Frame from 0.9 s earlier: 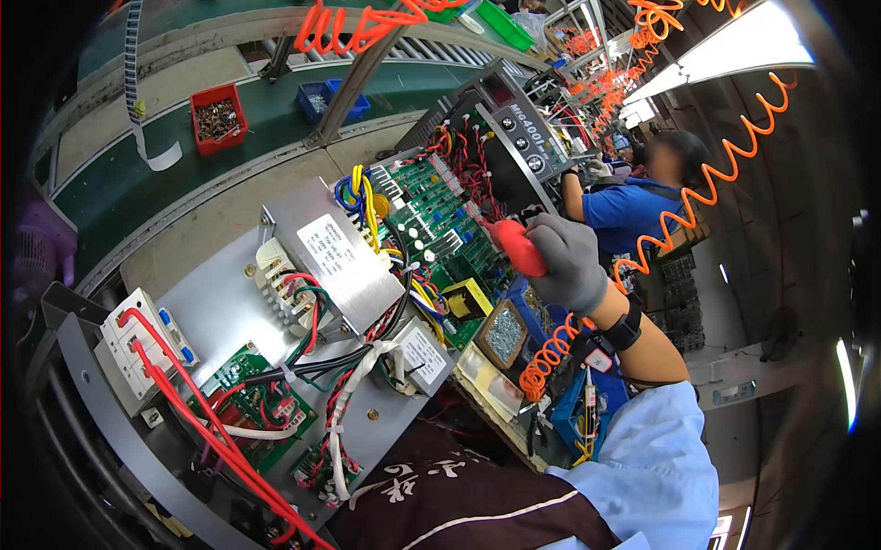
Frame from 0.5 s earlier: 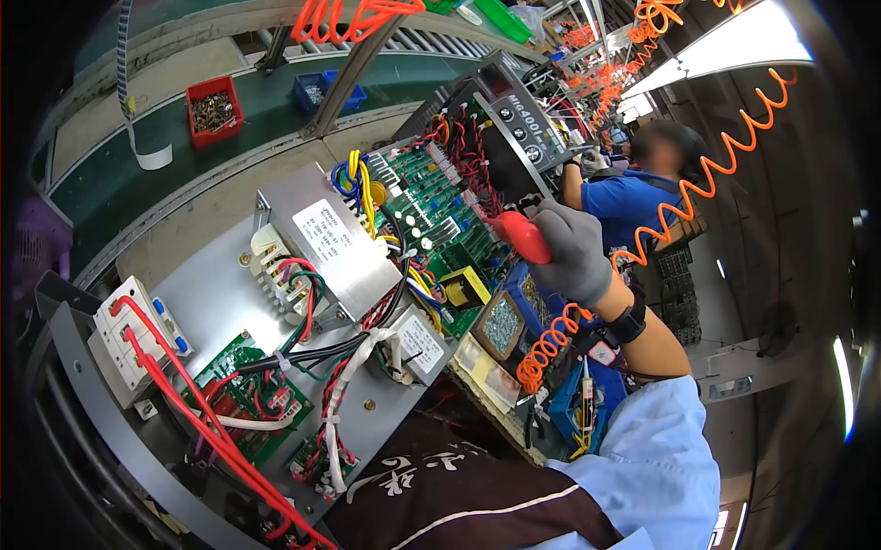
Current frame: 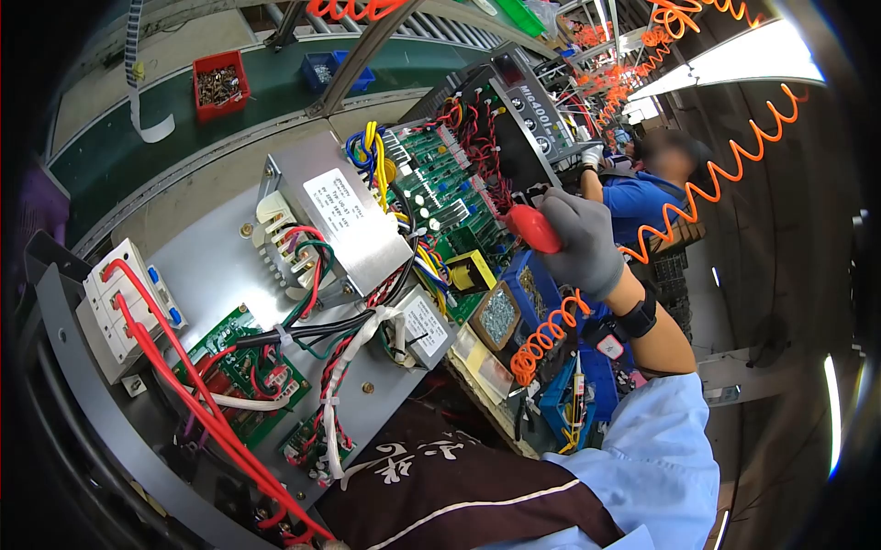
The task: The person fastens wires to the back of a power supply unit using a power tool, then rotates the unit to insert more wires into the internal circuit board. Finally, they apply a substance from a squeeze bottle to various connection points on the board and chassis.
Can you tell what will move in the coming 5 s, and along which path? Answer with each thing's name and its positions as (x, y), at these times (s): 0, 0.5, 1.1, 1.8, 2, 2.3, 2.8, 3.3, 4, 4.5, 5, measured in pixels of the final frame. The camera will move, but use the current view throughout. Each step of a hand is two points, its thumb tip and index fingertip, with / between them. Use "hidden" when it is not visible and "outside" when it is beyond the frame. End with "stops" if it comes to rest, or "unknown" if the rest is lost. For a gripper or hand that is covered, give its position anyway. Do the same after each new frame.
red squeeze bottle: (531, 228) (538, 215) (511, 194) (579, 259) (633, 312) (533, 347) (499, 343) (463, 314) (470, 314) (466, 297) (477, 335)
left hand: outside outside outside outside outside outside outside outside (436, 546)/(420, 541) outside outside
right hand: (533, 229)/(552, 222) (537, 218)/(553, 205) (508, 198)/(518, 182) (585, 272)/(598, 255) (641, 318)/(644, 314) (549, 349)/(536, 345) (507, 344)/(501, 337) (461, 314)/(468, 324) (468, 314)/(473, 324) (460, 297)/(475, 300) (485, 336)/(478, 332)

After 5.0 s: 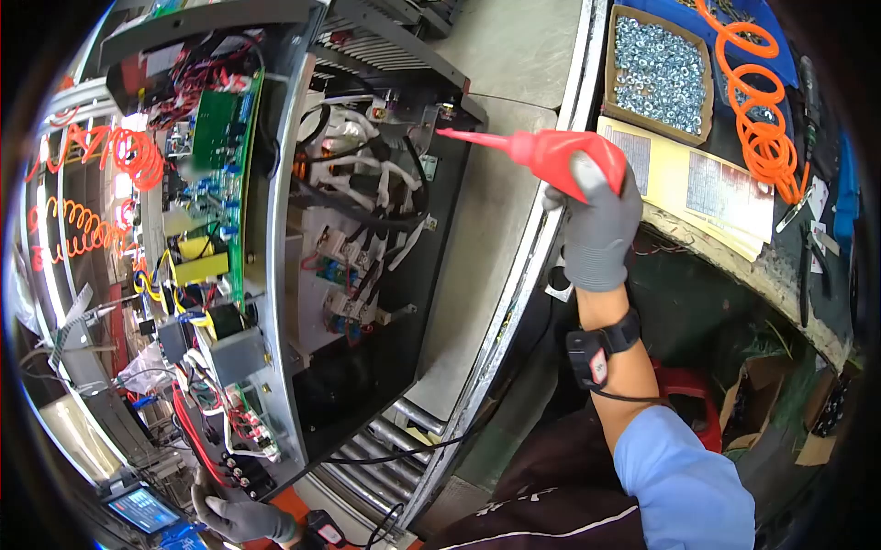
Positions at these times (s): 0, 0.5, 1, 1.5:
red squeeze bottle: (567, 161) (593, 249) (659, 192) (659, 63)
left hand: (203, 501)/(190, 488) (212, 501)/(192, 483) (217, 496)/(198, 478) (290, 522)/(262, 506)
right hand: (582, 156)/(578, 149) (617, 249)/(596, 242) (688, 201)/(672, 189) (684, 57)/(666, 68)

